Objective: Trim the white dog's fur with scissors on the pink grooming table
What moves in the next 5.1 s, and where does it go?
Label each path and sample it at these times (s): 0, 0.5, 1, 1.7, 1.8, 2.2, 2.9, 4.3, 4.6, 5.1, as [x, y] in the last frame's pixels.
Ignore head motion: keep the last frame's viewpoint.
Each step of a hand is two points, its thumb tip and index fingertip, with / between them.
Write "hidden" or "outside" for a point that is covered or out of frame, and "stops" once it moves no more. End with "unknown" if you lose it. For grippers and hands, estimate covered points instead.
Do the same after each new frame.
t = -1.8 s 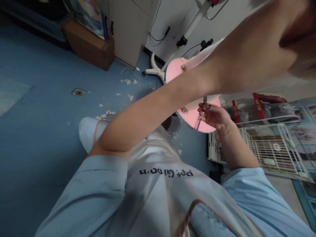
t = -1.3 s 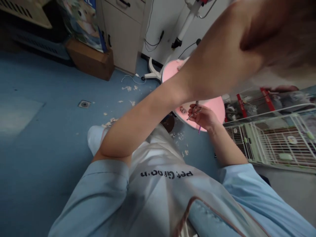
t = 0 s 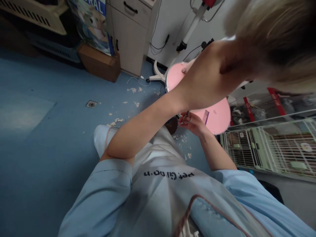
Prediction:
metal grooming scissors: [187, 116] [186, 114] [183, 115] [180, 115] [179, 116] [178, 118] [175, 121] [189, 114] [187, 115] [184, 118]
white fluffy dog: [269, 43] [262, 51] [263, 49] [268, 43] [270, 40] [293, 13] [311, 18] [287, 46] [286, 43] [307, 32]
left hand: [254, 64]/[247, 78] [247, 65]/[245, 77] [239, 67]/[230, 82] [247, 61]/[235, 78] [257, 57]/[238, 78] [275, 57]/[233, 84] [254, 63]/[221, 84] [233, 65]/[211, 81] [238, 66]/[209, 81] [254, 49]/[227, 75]
right hand: [185, 118]/[184, 114] [188, 109]/[187, 109] [185, 108]/[185, 107] [182, 111]/[183, 108] [182, 111]/[182, 108] [182, 110]/[179, 109] [176, 117]/[176, 115] [187, 119]/[184, 118] [184, 121]/[182, 120] [180, 123]/[180, 122]

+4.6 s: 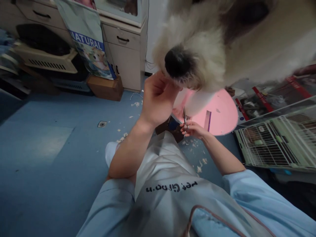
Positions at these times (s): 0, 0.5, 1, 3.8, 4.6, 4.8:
white fluffy dog: [225, 49] [224, 44] [229, 24] [190, 44] [194, 43] [197, 44]
left hand: [191, 77]/[178, 92] [191, 65]/[181, 88] [199, 56]/[193, 80] [170, 66]/[176, 78] [169, 66]/[175, 74] [173, 64]/[180, 72]
right hand: [183, 127]/[181, 126] [180, 130]/[180, 128] [180, 130]/[181, 129] [173, 115]/[174, 115] [174, 125]/[175, 124] [176, 127]/[178, 127]

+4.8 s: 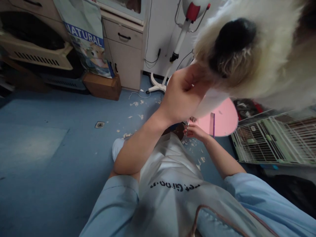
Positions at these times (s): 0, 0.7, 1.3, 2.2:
white fluffy dog: [247, 59] [225, 66] [219, 68] [213, 64]
left hand: [218, 75]/[214, 81] [207, 76]/[200, 87] [206, 77]/[201, 86] [201, 76]/[198, 87]

